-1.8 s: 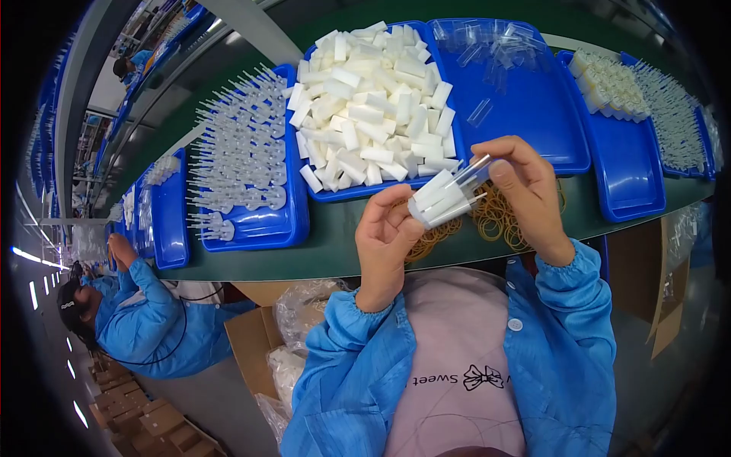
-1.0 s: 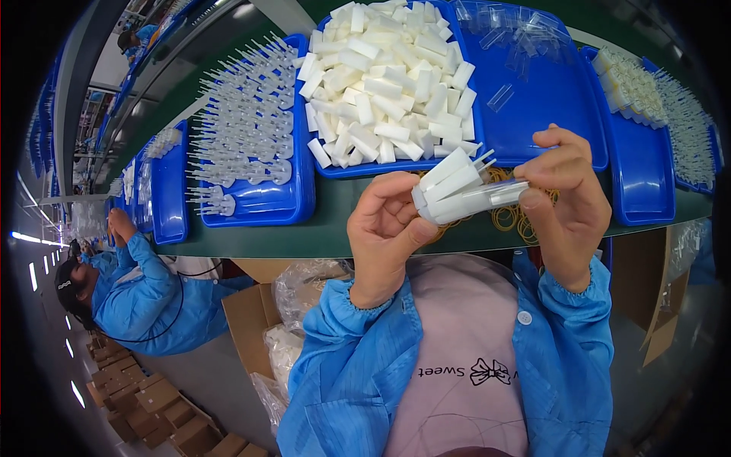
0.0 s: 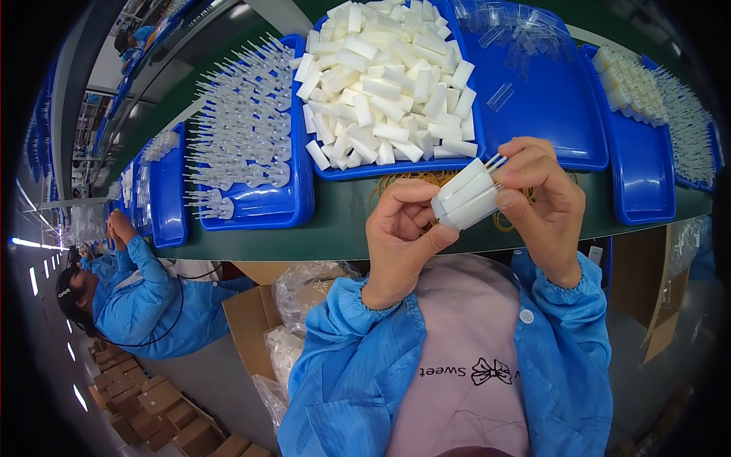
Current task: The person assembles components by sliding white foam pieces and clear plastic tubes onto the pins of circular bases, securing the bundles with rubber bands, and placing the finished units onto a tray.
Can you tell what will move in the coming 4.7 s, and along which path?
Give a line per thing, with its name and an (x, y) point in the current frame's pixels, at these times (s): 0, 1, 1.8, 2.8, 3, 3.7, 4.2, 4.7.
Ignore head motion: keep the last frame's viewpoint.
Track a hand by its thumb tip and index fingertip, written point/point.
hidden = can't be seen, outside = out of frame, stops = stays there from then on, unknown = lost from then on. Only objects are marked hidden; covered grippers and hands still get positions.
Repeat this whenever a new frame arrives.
round pin base with white foam bundle: (465, 197) (459, 190) (469, 199) (480, 192) (476, 191) (477, 194) (467, 180) (469, 167)
clear plastic tube: (500, 96) (540, 122) (505, 173) (509, 155) (507, 160) (519, 169) (511, 156) (516, 157)
left hand: (456, 233)/(434, 191) (444, 229)/(419, 189) (454, 239)/(434, 210) (461, 232)/(468, 182) (459, 231)/(464, 177) (456, 232)/(464, 186) (446, 214)/(447, 169) (444, 190)/(437, 153)
right hand: (492, 198)/(503, 184) (557, 113)/(542, 118) (523, 141)/(516, 156) (521, 121)/(517, 139) (511, 127)/(515, 141) (516, 152)/(518, 157) (524, 152)/(517, 147) (528, 151)/(531, 137)

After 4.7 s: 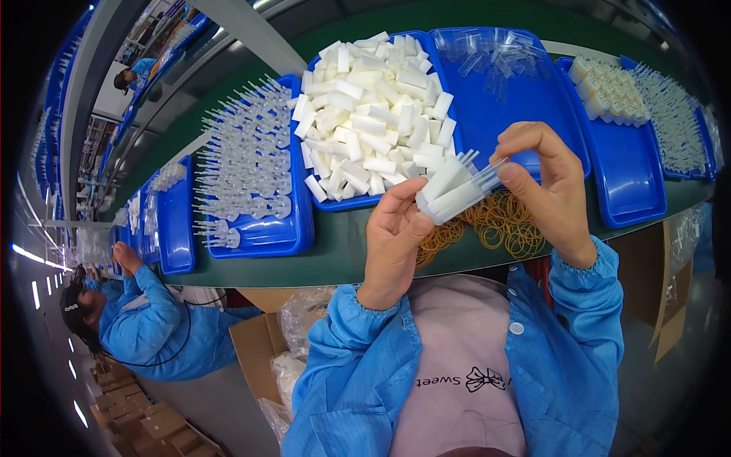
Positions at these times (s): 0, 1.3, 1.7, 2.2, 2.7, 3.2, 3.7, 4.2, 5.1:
round pin base with white foam bundle: (449, 191) (405, 187) (391, 200) (420, 204) (440, 211) (449, 211) (453, 214) stops
clear plastic tube: hidden hidden hidden (502, 128) (494, 179) (498, 186) (497, 186) (491, 191) (496, 201)
heap of clear plastic tubes: (496, 56) (511, 54) (513, 55) (500, 89) stops
left hand: (425, 214)/(421, 181) (381, 217)/(373, 183) (366, 231)/(361, 198) (410, 238)/(373, 185) (431, 251)/(419, 208) (438, 252)/(430, 212) (441, 251)/(450, 210) (438, 254)/(453, 215) (442, 253)/(430, 194)
right hand: (498, 171)/(500, 157) (445, 44)/(435, 26) (467, 94)/(448, 70) (529, 122)/(520, 111) (516, 164)/(503, 155) (522, 167)/(508, 160) (513, 168)/(502, 159) (510, 175)/(500, 169) (510, 188)/(499, 183)

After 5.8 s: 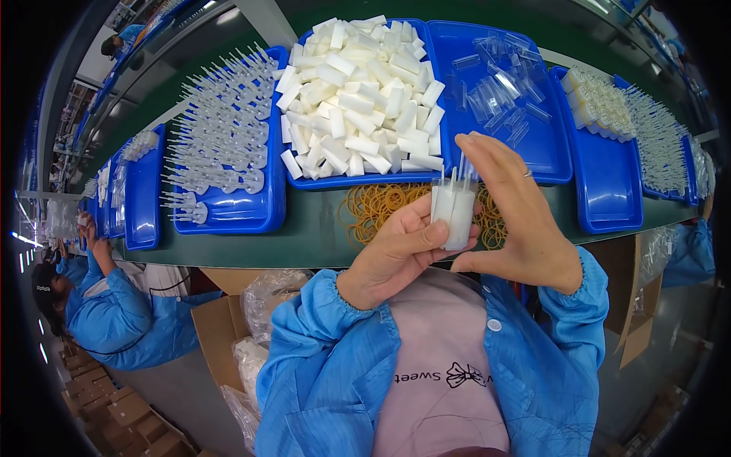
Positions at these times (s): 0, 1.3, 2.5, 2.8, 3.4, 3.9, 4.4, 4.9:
round pin base with white foam bundle: (452, 214) (404, 219) (460, 246) (442, 237) (409, 219) (423, 243) (476, 215) (559, 192)
yellow rubber band: hidden hidden (514, 190) (424, 243) (407, 241) hidden hidden hidden
left hand: (448, 221)/(465, 191) (414, 209)/(432, 177) (471, 250)/(467, 221) (463, 262)/(461, 227) (445, 258)/(438, 209) (392, 243)/(430, 184) (415, 250)/(412, 169) (236, 186)/(236, 178)
right hand: (464, 258)/(465, 144) (451, 238)/(442, 167) (508, 199)/(501, 201) (467, 293)/(456, 279) (476, 269)/(470, 250) (482, 260)/(477, 179) (488, 234)/(493, 212) (606, 183)/(613, 171)

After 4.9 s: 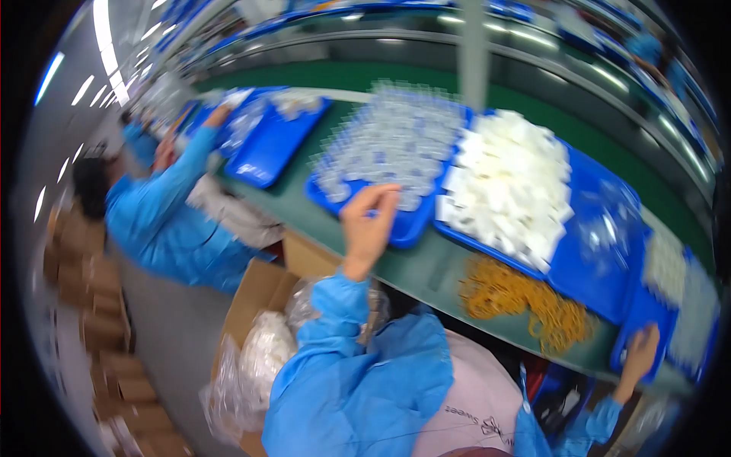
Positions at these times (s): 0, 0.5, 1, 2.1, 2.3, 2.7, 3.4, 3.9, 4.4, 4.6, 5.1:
round pin base with white foam bundle: (611, 327) (650, 330) (669, 314) stops
round plastic base with pins: hidden hidden hidden (377, 186) (397, 189) (371, 186) (406, 225) (480, 288) (495, 313) stops
white foam piece: hidden hidden hidden hidden hidden hidden (560, 262) (545, 264) (552, 287) (551, 295) (525, 309)
left hand: (394, 195)/(396, 189) (381, 183)/(383, 176) (375, 184)/(377, 180) (381, 196)/(378, 188) (394, 196)/(391, 190) (366, 195)/(359, 187) (399, 229)/(393, 215) (475, 292)/(477, 276) (489, 314)/(495, 303) stops
right hand: (642, 335)/(651, 327) (644, 334)/(653, 325) (664, 312)/(678, 312) (665, 322)/(660, 309) (631, 434)/(617, 390) (634, 384)/(621, 377) (563, 373)/(555, 369) (546, 271)/(551, 266) (561, 281)/(553, 280) (555, 291)/(550, 289) (525, 313)/(529, 306)

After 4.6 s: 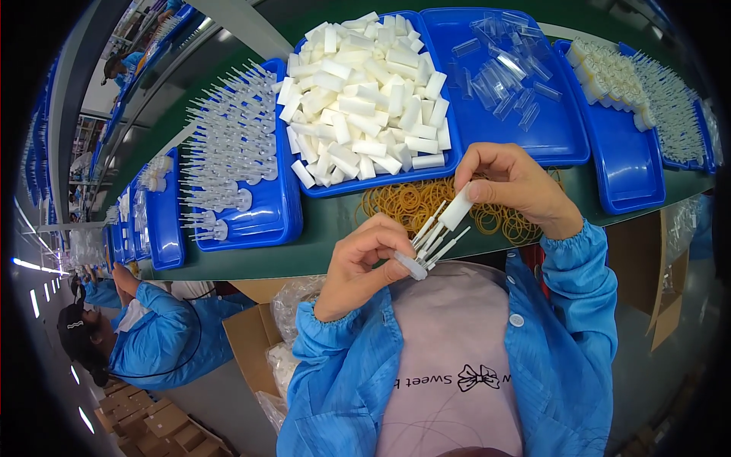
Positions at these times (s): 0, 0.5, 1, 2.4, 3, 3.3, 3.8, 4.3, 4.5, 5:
round plastic base with pins: (415, 260) (416, 257) (368, 242) (390, 252) (407, 261) (414, 261) (403, 237) (389, 223) (390, 227) (397, 235)
white foam piece: (457, 208) (429, 247) (377, 219) (411, 233) (427, 247) (435, 247) (424, 219) (404, 204) (405, 207) (412, 218)
white foam piece: hidden hidden (400, 152) (429, 156) (440, 198) (425, 239) (411, 211) (397, 199) (402, 204) hidden
white foam piece: hidden hidden hidden hidden hidden hidden hidden (408, 133) (408, 135) (410, 174)
left hand: (410, 270)/(409, 253) (412, 262)/(408, 245) (365, 251)/(354, 235) (384, 254)/(380, 241) (401, 273)/(404, 259) (412, 273)/(409, 256) (399, 243)/(392, 225) (383, 232)/(378, 213) (384, 234)/(382, 217) (391, 241)/(394, 226)
right hand: (467, 192)/(464, 188) (445, 238)/(447, 226) (404, 158)/(401, 148) (441, 140)/(426, 128) (448, 176)/(439, 172) (436, 228)/(439, 218) (424, 117)/(428, 97) (407, 137)/(412, 119) (415, 120)/(407, 128) (406, 148)/(402, 166)

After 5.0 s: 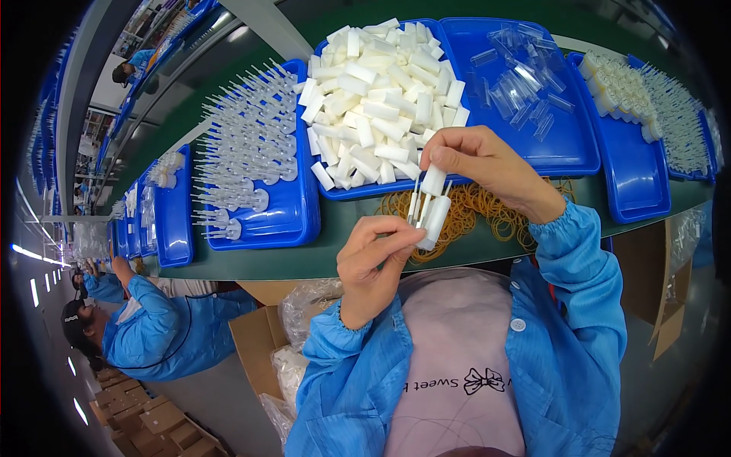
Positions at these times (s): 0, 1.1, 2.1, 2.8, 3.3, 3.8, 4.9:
round plastic base with pins: (419, 238) (409, 222) (424, 223) (432, 236) (421, 218) (420, 225) (447, 246)
white foam piece: (435, 177) (412, 198) hidden hidden hidden hidden hidden
white foam piece: hidden (427, 103) (432, 160) (437, 213) (420, 192) hidden hidden
white foam piece: hidden hidden hidden hidden (410, 114) (433, 127) (465, 208)
left hand: (413, 244)/(418, 228) (402, 228)/(396, 212) (412, 237)/(425, 220) (416, 237)/(415, 222) (408, 226)/(405, 210) (407, 228)/(412, 214) (429, 259)/(456, 246)
right hand: (433, 152)/(427, 170) (434, 117)/(425, 110) (428, 141)/(420, 144) (430, 209)/(434, 203) (413, 124)/(413, 109) (448, 133)/(432, 119) (480, 199)/(458, 180)

